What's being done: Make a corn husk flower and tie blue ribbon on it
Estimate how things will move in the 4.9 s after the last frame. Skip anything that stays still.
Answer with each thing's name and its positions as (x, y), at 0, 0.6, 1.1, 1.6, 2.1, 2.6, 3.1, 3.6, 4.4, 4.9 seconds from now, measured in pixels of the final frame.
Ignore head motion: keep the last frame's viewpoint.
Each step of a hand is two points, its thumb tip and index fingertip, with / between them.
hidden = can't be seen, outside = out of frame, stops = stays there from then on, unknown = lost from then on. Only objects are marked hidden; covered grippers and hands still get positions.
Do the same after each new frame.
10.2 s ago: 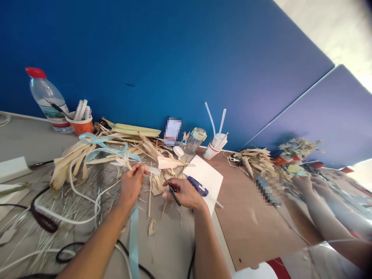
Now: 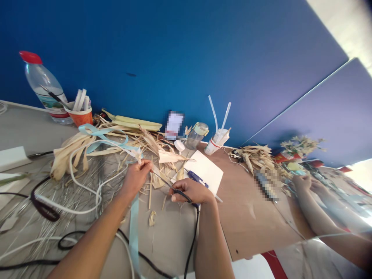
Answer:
black-handled scissors: (174, 189) (173, 190) (173, 190) (174, 189) (174, 189) (175, 189) (178, 169) (168, 182) (166, 190) (166, 190)
corn husk flower piece: (141, 158) (142, 159) (141, 159) (142, 159) (141, 159) (148, 164) (152, 162) (157, 163) (166, 168) (165, 170)
left hand: (152, 164)/(153, 167) (153, 164)/(154, 167) (154, 164)/(155, 167) (153, 164)/(154, 167) (153, 164)/(154, 167) (149, 160)/(148, 162) (151, 160)/(148, 160) (155, 163)/(152, 163) (162, 168)/(161, 171) (164, 170)/(165, 175)
right hand: (170, 201)/(170, 198) (169, 202)/(170, 199) (170, 202)/(170, 200) (170, 200)/(172, 199) (170, 199)/(173, 199) (171, 202)/(170, 196) (170, 174)/(176, 166) (167, 187)/(168, 164) (176, 165)/(175, 167) (171, 168)/(171, 169)

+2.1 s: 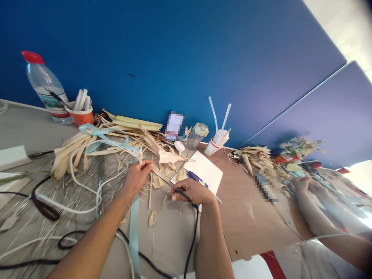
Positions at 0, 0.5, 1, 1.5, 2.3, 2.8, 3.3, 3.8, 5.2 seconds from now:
black-handled scissors: (175, 189) (175, 189) (177, 170) (167, 182) (165, 190) stops
corn husk flower piece: (142, 159) (148, 164) (153, 162) (157, 163) (167, 168) stops
left hand: (154, 164)/(154, 167) (150, 160)/(149, 162) (152, 160)/(149, 160) (156, 163)/(152, 163) (163, 168)/(161, 171) (164, 170)/(165, 175) (169, 176)/(168, 177) (162, 171)/(162, 174) (164, 171)/(163, 174)
right hand: (171, 199)/(173, 199) (171, 202)/(170, 196) (170, 174)/(176, 166) (168, 187)/(169, 164) (177, 165)/(176, 168) (171, 168)/(172, 169) (168, 171)/(169, 173) (170, 171)/(171, 171) (171, 169)/(168, 170)

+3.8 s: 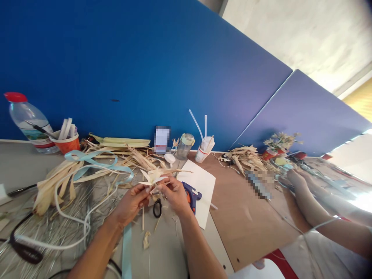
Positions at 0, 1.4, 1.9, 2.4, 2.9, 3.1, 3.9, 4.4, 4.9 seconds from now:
corn husk flower piece: (153, 186) (155, 185) (156, 185) (154, 187) (159, 184) stops
right hand: (159, 186)/(160, 187) (161, 185)/(158, 186) (163, 183)/(160, 185) (158, 187)/(160, 187) (163, 182)/(165, 183) (166, 178)/(167, 178) (162, 182)/(164, 183) (161, 186)/(163, 185) (166, 183)/(168, 184)

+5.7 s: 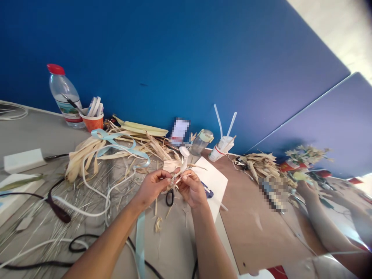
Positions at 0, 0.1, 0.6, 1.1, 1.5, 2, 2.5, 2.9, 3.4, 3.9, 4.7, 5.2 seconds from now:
left hand: (174, 179)/(170, 179) (174, 178)/(170, 179) (173, 179)/(170, 180) (173, 179)/(172, 180) (173, 179)/(171, 183) (173, 178)/(171, 181) (173, 177)/(169, 183) (173, 178)/(167, 185) (173, 176)/(173, 182) (175, 181)/(170, 184) (166, 183)/(171, 185) (168, 177)/(170, 178)
right hand: (182, 177)/(184, 177) (183, 177)/(185, 177) (181, 178)/(183, 177) (178, 179)/(179, 179) (175, 182)/(173, 182) (175, 180)/(173, 181) (175, 181)/(172, 182) (174, 181)/(171, 182) (177, 179)/(175, 179) (178, 180)/(179, 179) (176, 180)/(175, 180) (173, 183)/(172, 184)

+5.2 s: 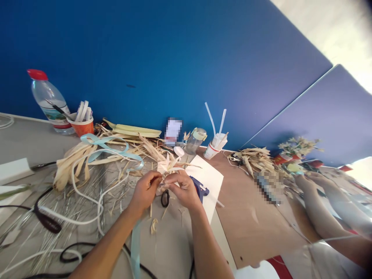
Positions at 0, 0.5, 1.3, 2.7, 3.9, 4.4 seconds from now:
right hand: (166, 184)/(165, 185) (169, 182)/(164, 184) (169, 183)/(170, 183) (174, 172)/(175, 172) (166, 179)/(166, 176) (173, 176)/(172, 171)

